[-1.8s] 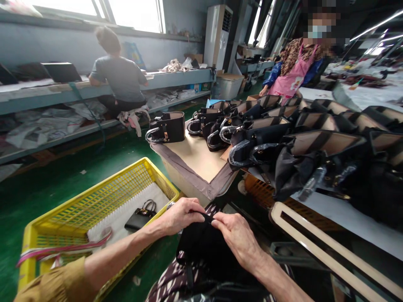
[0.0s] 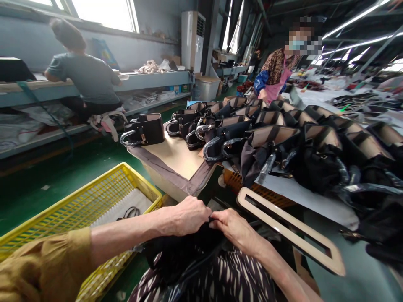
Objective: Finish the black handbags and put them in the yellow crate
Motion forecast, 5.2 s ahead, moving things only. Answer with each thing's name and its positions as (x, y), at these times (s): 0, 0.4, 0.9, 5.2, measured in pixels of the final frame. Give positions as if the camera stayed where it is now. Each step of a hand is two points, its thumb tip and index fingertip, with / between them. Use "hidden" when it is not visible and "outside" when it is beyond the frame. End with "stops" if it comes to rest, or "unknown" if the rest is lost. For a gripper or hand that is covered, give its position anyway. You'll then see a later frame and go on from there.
black handbag with wrapped handles: (186, 252) (191, 236) (200, 225) (123, 204)
black handbag with tan interior: (146, 130) (146, 130) (146, 130) (187, 227)
left hand: (203, 219)/(200, 221) (194, 203)/(193, 205) (185, 202)/(184, 205) (188, 206)/(184, 215)
right hand: (212, 223)/(211, 231) (210, 212)/(210, 217) (213, 207)/(210, 209) (181, 259)/(196, 213)

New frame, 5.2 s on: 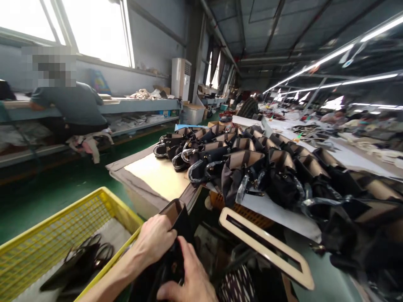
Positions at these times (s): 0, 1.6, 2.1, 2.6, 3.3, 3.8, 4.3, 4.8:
black handbag with tan interior: (169, 252) (172, 271) (173, 276) (171, 263) (176, 254) (184, 245) (190, 264) (186, 268)
left hand: (171, 230)/(167, 241) (179, 283)/(180, 285) (186, 273)/(186, 276) (169, 272)/(168, 272) (173, 229)/(176, 229) (182, 248)/(180, 252) (166, 251)/(166, 253) (178, 225)/(185, 213)
right hand: (162, 292)/(179, 238) (208, 261)/(197, 236) outside (167, 283)/(155, 277) (194, 266)/(189, 244) (206, 260)/(196, 257) (219, 256)/(216, 261) (215, 265)/(210, 273)

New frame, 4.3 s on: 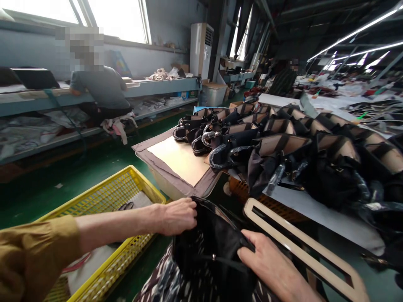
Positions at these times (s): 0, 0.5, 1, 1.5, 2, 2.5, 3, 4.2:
left hand: (186, 234)/(186, 235) (198, 210)/(206, 199) (201, 212)/(205, 212) (204, 210)/(203, 214) (205, 208)/(203, 209) (199, 203)/(197, 205) (205, 215)/(209, 211) (221, 239)/(230, 242)
right hand: (244, 250)/(240, 255) (240, 259)/(233, 265) (242, 257)/(240, 264) (244, 258)/(244, 262) (245, 259)/(244, 262) (244, 256)/(244, 256) (234, 252)/(232, 253) (230, 250)/(229, 243)

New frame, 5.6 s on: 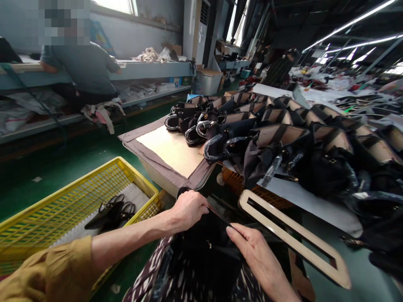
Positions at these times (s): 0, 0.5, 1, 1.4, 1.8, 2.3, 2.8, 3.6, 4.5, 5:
black handbag with tan interior: (205, 239) (206, 240) (207, 242) (208, 242) (212, 246) (213, 247) (215, 250) (219, 255) stops
left hand: (205, 210)/(207, 215) (198, 202)/(197, 203) (200, 202)/(202, 198) (202, 203)/(203, 201) (202, 207)/(204, 206) (201, 209)/(204, 206) (204, 210)/(206, 208) (209, 214)/(210, 215) stops
right hand: (229, 228)/(227, 240) (232, 228)/(238, 248) (230, 232)/(237, 249) (233, 236)/(232, 249) (234, 240)/(226, 239) (241, 243)/(230, 243) (237, 240)/(234, 251) (241, 241)/(248, 261) (239, 245)/(234, 253) (240, 242)/(235, 254)

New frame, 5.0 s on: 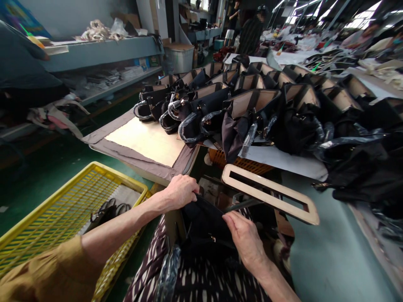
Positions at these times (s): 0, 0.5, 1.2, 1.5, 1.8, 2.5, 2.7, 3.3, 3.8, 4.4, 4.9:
black handbag with tan interior: (207, 232) (203, 232) (198, 229) (195, 230) (190, 231) (189, 231) (189, 232) (187, 233) (189, 236) (185, 236) (184, 220)
left hand: (194, 199)/(196, 198) (195, 199)/(196, 198) (193, 199)/(202, 192) (177, 205)/(187, 173) (170, 199)/(185, 197) (179, 192)/(181, 196) (181, 191)/(182, 196) (180, 191)/(184, 192) (176, 201)/(184, 186) (175, 202)/(185, 189) (169, 222)/(163, 187)
right hand: (226, 216)/(224, 226) (215, 207)/(212, 209) (202, 197)/(200, 193) (203, 196)/(200, 189) (206, 196)/(201, 194) (200, 193)/(196, 188) (195, 192)/(193, 187) (185, 191)/(185, 190) (182, 193)/(179, 193) (183, 194)/(181, 194) (183, 171)/(185, 179)

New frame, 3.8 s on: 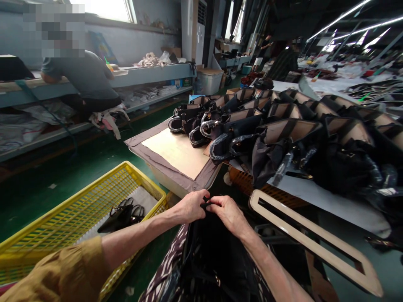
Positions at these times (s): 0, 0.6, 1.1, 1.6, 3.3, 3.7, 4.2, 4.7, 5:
black handbag with tan interior: (213, 257) (209, 256) (211, 237) (203, 232) (198, 259) (201, 259) (201, 261) (201, 258) (202, 255)
left hand: (202, 215)/(210, 202) (201, 216)/(210, 205) (199, 235)/(193, 199) (174, 206)/(184, 200) (190, 217)/(185, 226) (191, 216)/(184, 224) (193, 215)/(185, 225) (197, 220)/(191, 228) (196, 219)/(194, 227)
right hand: (209, 209)/(205, 208) (209, 211)/(206, 209) (214, 188)/(213, 195) (224, 203)/(230, 216) (215, 228)/(213, 233) (220, 228)/(218, 237) (216, 233)/(216, 242) (211, 221)/(216, 229) (211, 221)/(216, 229)

